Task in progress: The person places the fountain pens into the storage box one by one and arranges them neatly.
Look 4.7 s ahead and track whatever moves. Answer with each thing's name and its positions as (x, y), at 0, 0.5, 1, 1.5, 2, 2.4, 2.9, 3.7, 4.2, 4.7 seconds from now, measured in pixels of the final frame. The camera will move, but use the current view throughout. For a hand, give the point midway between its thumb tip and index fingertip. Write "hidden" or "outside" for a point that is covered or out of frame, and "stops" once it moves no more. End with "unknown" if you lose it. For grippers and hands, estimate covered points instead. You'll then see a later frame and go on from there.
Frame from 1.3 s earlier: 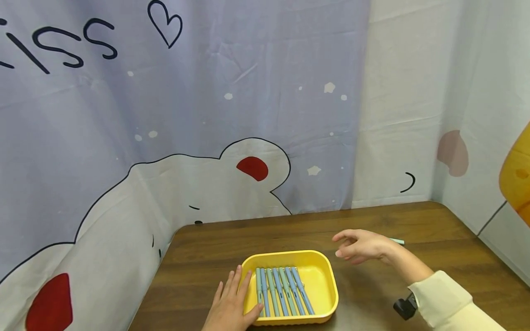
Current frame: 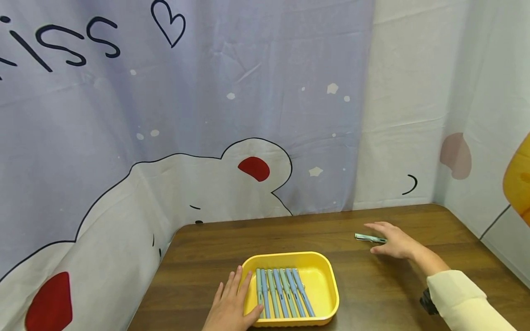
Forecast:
mint green fountain pen: (380, 240) (380, 240) (378, 241) (374, 247) (369, 249) (367, 255) (357, 259) (339, 268) (328, 274) (321, 278)
right hand: (363, 238) (364, 239) (366, 239) (365, 244) (361, 246) (359, 245) (349, 250) (331, 259) (320, 265) (314, 269)

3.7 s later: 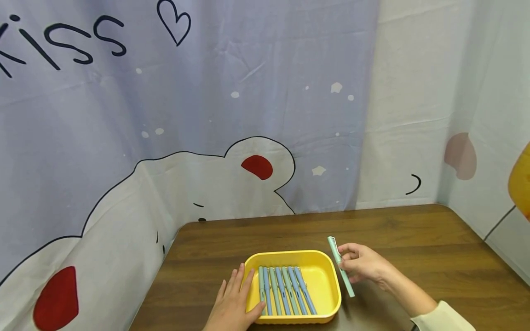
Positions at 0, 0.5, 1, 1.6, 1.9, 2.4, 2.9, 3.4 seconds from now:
mint green fountain pen: (341, 267) (330, 272) (324, 276) (314, 281) (313, 283) (313, 285) stops
right hand: (333, 257) (323, 263) (316, 268) (308, 273) (307, 272) (309, 274) (308, 277) unknown

